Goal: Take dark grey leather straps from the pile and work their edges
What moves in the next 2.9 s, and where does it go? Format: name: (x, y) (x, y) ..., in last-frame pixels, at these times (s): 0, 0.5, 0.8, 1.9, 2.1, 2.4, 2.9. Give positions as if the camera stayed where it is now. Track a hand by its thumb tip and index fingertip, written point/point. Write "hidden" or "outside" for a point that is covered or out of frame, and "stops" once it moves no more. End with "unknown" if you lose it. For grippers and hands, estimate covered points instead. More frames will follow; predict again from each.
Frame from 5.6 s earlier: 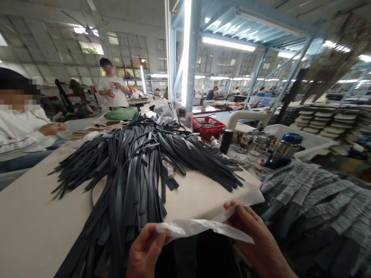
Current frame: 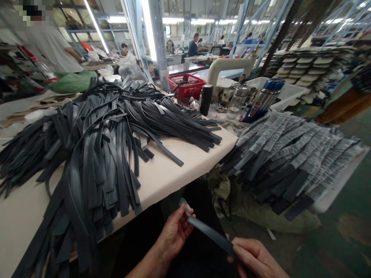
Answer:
dark grey leather strap: (213, 235) (212, 229) (206, 228) (194, 213) (201, 217) (195, 219) (211, 230)
left hand: (184, 205)/(187, 207) (185, 207)/(187, 210) (195, 214)/(195, 219) (184, 207)/(185, 209) (182, 205)/(183, 207) (184, 209)/(185, 211) (184, 209)/(185, 212)

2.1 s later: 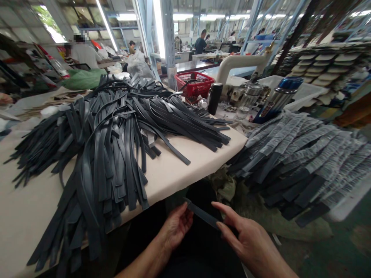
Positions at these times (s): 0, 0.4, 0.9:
dark grey leather strap: (206, 217) (200, 218) (217, 231)
right hand: (217, 221)/(209, 203) (203, 226)/(195, 216) (236, 257)/(221, 246)

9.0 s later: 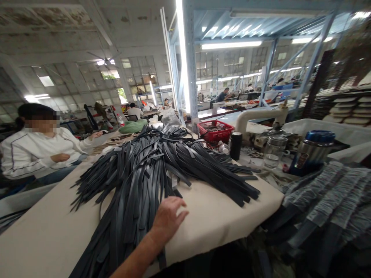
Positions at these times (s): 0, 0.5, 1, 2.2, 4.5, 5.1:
clear plastic sleeve: (174, 184) (171, 180) (176, 213) (184, 239) (189, 234) (193, 232)
dark grey leather strap: hidden hidden (227, 269) (200, 242) outside outside
left hand: (188, 213)/(188, 211) (171, 187)/(170, 191) (173, 272)/outside outside outside outside

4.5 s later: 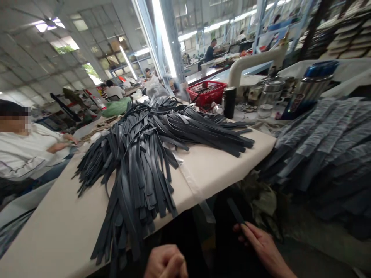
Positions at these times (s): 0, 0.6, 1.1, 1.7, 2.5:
clear plastic sleeve: (193, 188) (197, 185) (201, 192) (205, 186) (202, 189)
dark grey leather strap: (239, 218) (245, 238) (239, 256) (247, 260) (242, 251)
left hand: (179, 247)/(180, 268) (218, 215)/(214, 217) (217, 216)/(222, 222) (221, 223)/(220, 225) (223, 223)/(226, 225)
right hand: (239, 223)/(234, 230) (251, 249)/(247, 263) (250, 269)/outside (257, 272)/outside (251, 264)/outside

